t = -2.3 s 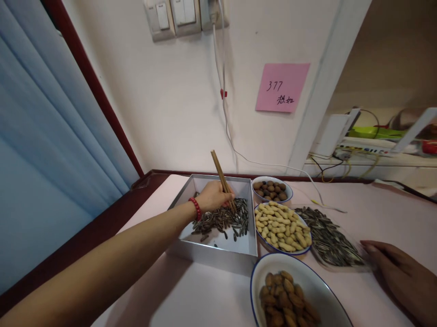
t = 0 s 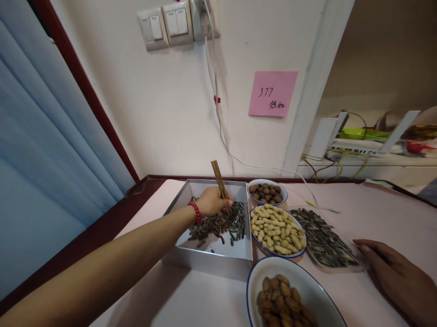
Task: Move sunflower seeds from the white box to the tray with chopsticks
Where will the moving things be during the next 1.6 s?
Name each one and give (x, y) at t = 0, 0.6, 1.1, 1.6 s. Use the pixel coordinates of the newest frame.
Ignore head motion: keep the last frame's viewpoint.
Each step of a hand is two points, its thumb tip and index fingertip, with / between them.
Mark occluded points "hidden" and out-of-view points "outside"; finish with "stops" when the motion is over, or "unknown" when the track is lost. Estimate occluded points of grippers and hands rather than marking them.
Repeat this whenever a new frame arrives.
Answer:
pair of wooden chopsticks: (221, 186) (221, 186) (210, 180) (263, 152)
left hand: (233, 203)/(233, 204) (232, 203)/(232, 205) (225, 191)/(224, 191) (287, 168)/(284, 168)
right hand: (362, 246)/(356, 245) (360, 245)/(356, 245) (361, 244)/(356, 244) (363, 240)/(352, 237)

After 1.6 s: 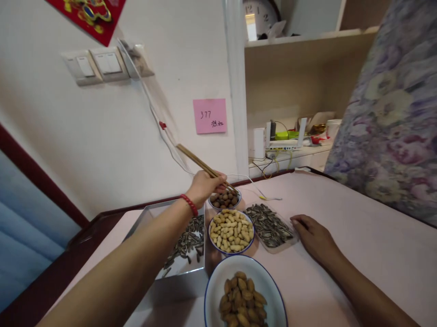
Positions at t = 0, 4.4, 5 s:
pair of wooden chopsticks: (207, 169) (177, 206) (172, 171)
left hand: (227, 179)/(227, 178) (189, 218)/(189, 219) (193, 178)/(194, 177)
right hand: (294, 220)/(291, 220) (299, 227)/(298, 226) (293, 220)/(290, 220)

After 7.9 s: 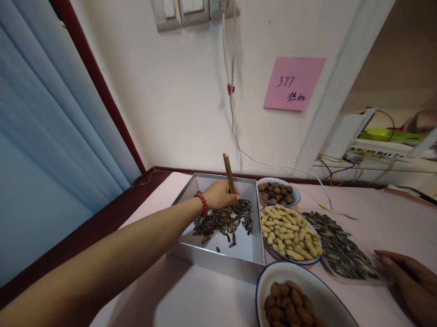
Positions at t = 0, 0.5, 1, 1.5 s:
pair of wooden chopsticks: (231, 180) (231, 180) (227, 178) (228, 152)
left hand: (239, 198)/(239, 200) (240, 197)/(239, 200) (238, 192)/(237, 195) (255, 167)/(252, 169)

